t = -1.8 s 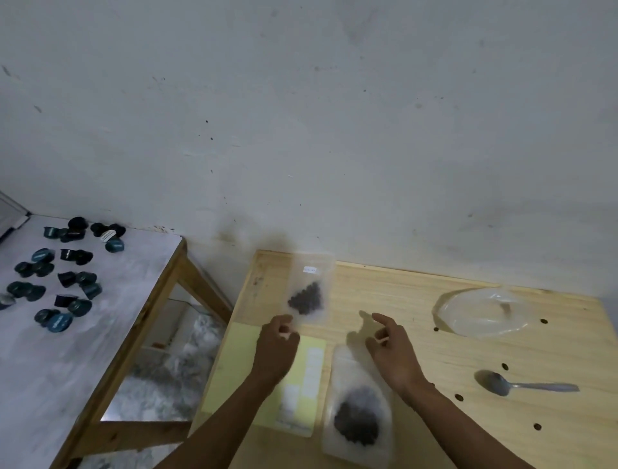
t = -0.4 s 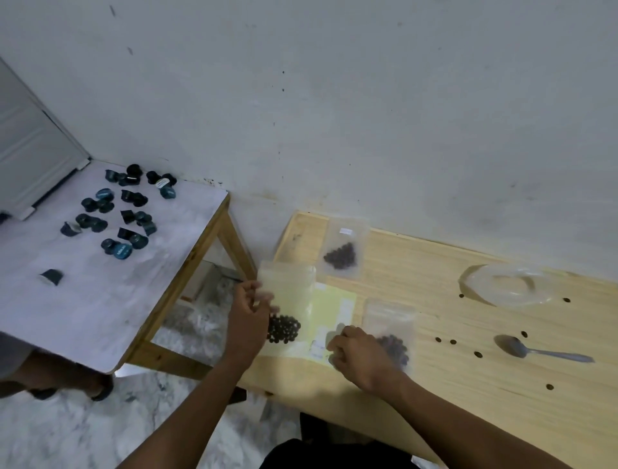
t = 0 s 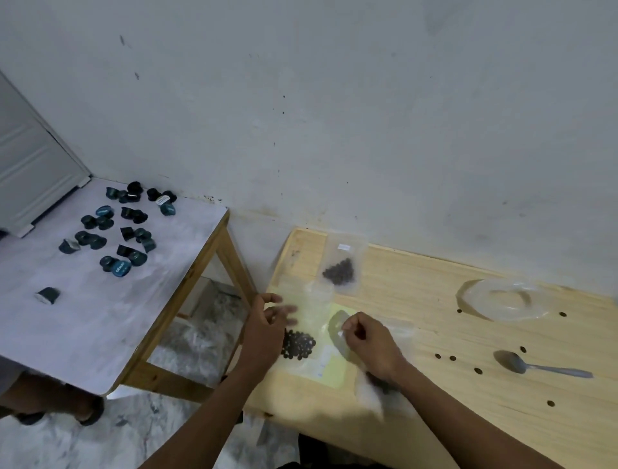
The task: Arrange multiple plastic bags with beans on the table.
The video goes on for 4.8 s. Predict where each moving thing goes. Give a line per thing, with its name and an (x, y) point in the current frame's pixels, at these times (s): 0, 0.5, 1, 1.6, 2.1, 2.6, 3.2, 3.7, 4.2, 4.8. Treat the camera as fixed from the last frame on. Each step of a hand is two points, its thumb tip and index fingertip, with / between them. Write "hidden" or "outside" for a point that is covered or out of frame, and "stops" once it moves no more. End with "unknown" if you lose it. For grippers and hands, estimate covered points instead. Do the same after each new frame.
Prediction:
clear zip bag of coffee beans: (301, 329) (357, 296) (369, 289) (370, 292) (354, 280) (348, 261) (345, 257) stops
clear zip bag of coffee beans: (388, 372) (388, 372) (388, 372) (388, 372) (388, 372) (388, 372) (388, 372) (396, 356) (330, 329) (267, 334)
small white sticker label: (342, 331) (363, 270) (369, 267) (364, 269) (351, 257) (352, 248) (346, 244) stops
left hand: (282, 308)/(282, 302) (342, 280)/(345, 271) (365, 263)/(374, 266) (356, 260)/(362, 274) (338, 261)/(331, 262) (324, 283)/(316, 272) (333, 298)/(332, 288) (376, 346)/(368, 326) (314, 315)/(316, 312) (262, 317)/(258, 315)
right hand: (347, 330)/(346, 336) (366, 267)/(371, 259) (373, 262)/(387, 247) (369, 266)/(368, 268) (370, 307)/(371, 290) (358, 291)/(366, 277) (394, 309)/(395, 293) (418, 353)/(417, 347) (365, 316)/(356, 323) (319, 352)/(318, 358)

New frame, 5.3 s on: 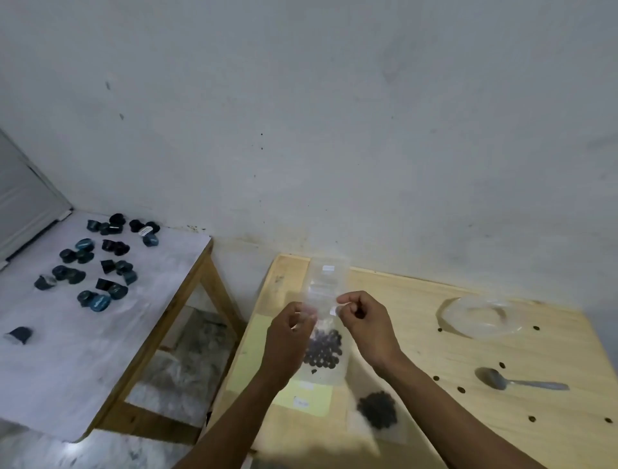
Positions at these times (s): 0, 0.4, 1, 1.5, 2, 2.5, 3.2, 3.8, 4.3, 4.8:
clear zip bag of coffee beans: (323, 337) (349, 325) (341, 330) (328, 313) (330, 289) (326, 281) stops
clear zip bag of coffee beans: (378, 399) (378, 399) (378, 399) (378, 399) (378, 399) (378, 399) (374, 374) (269, 348) (291, 337) (365, 307)
small white sticker label: (334, 309) (352, 297) (340, 305) (323, 292) (334, 277) (328, 268) (328, 268) (328, 268) (328, 268) hidden
small white sticker label: (300, 402) (300, 402) (300, 402) (300, 402) (300, 402) (300, 402) (300, 402) (300, 402) (326, 360) (368, 279)
left hand: (314, 315)/(316, 314) (339, 301)/(341, 301) (333, 300)/(337, 310) (317, 290)/(319, 298) (309, 307)/(302, 297) (312, 307)/(296, 289) (354, 361)/(350, 334) (251, 336)/(244, 315) (270, 325)/(263, 300) (343, 294)/(341, 267)
right hand: (341, 309)/(337, 304) (352, 295)/(360, 288) (345, 305)/(346, 308) (342, 337)/(339, 323) (344, 318)/(347, 303) (356, 316)/(354, 300) (390, 378)/(398, 353) (304, 393)/(297, 384) (333, 361)/(331, 363) (367, 277)/(368, 273)

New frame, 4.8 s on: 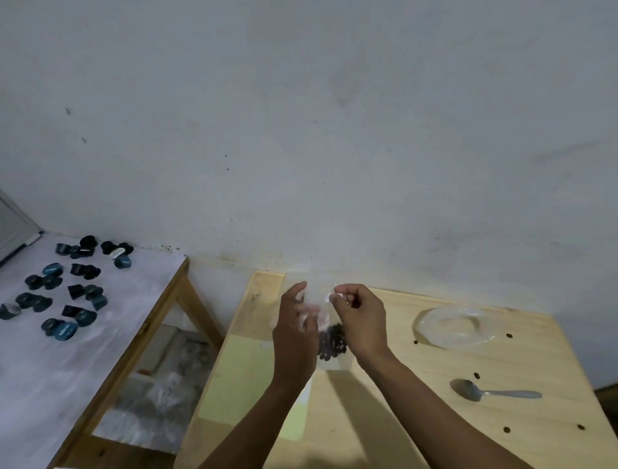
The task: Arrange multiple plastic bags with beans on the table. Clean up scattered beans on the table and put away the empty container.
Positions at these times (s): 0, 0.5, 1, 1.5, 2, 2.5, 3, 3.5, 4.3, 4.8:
clear zip bag of coffee beans: (328, 327) (335, 312) (335, 327) (322, 323) (303, 319) (300, 302) stops
small white sticker label: (334, 297) (336, 293) (331, 300) (321, 301) (305, 301) (303, 283) stops
left hand: (310, 312)/(307, 286) (318, 307)/(314, 283) (324, 296)/(322, 315) (312, 296)/(314, 309) (287, 334)/(280, 320) (296, 313)/(282, 301) (377, 378)/(367, 342) (386, 393)/(365, 351) stops
right hand: (334, 295)/(334, 291) (334, 289)/(348, 291) (336, 300)/(340, 301) (334, 330)/(332, 319) (323, 338)/(326, 321) (315, 323)/(325, 300) (422, 394)/(416, 364) (429, 395)/(422, 394) (400, 386)/(390, 376) (408, 394)/(400, 389)

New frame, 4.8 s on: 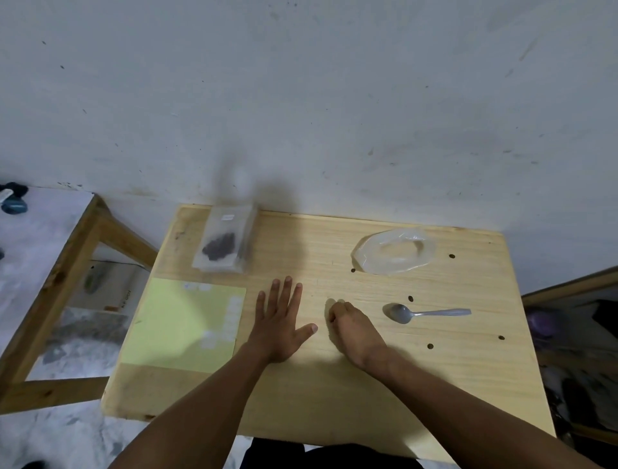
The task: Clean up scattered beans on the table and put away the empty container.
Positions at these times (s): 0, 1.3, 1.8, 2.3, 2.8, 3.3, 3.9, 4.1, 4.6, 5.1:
left hand: (314, 325)/(298, 284) (314, 325)/(297, 282) (313, 324)/(297, 282) (313, 324)/(297, 283) (319, 326)/(297, 282) (316, 325)/(296, 282) (397, 352)/(369, 307) (396, 352)/(367, 308) (398, 352)/(369, 305) (396, 354)/(366, 309)
right hand: (337, 322)/(330, 318) (354, 275)/(353, 276) (404, 275)/(399, 278) (415, 299)/(415, 305) (463, 263)/(457, 262) (459, 258)/(455, 258) (455, 336)/(454, 343) (432, 343)/(438, 344) (432, 354)/(435, 361) (508, 335)/(499, 339)

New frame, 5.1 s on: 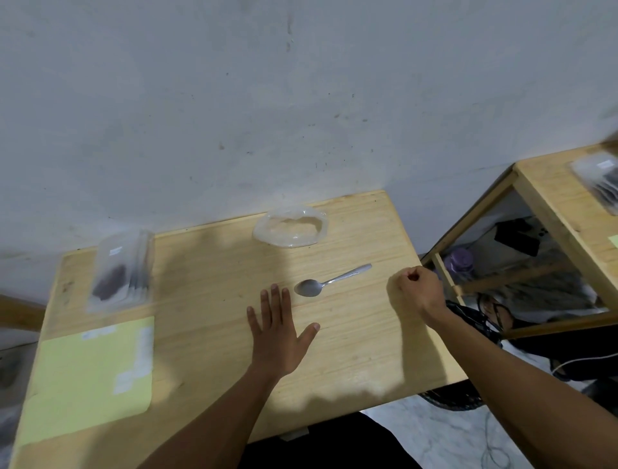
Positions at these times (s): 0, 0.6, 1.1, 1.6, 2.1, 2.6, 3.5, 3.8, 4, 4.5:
empty clear plastic container: (292, 227) (292, 227) (292, 227) (292, 227) (292, 227) (292, 225) (476, 264) (488, 319) (478, 328) hidden
metal spoon: (333, 279) (333, 279) (333, 279) (333, 279) (333, 279) (333, 279) (333, 279) (333, 279) (333, 279) (377, 267)
left hand: (316, 327)/(283, 295) (318, 332)/(290, 293) (354, 330)/(335, 288) (359, 329)/(339, 287) (354, 326)/(328, 281) (336, 322)/(309, 281) stops
right hand: (404, 274)/(400, 280) (407, 274)/(405, 278) (477, 304)/(470, 306) (509, 330)/(503, 333) (448, 263)/(450, 255) (321, 229)/(326, 206) (492, 288)/(504, 284) (502, 334)/(515, 339) (500, 332)/(528, 340) (394, 274)/(376, 257)

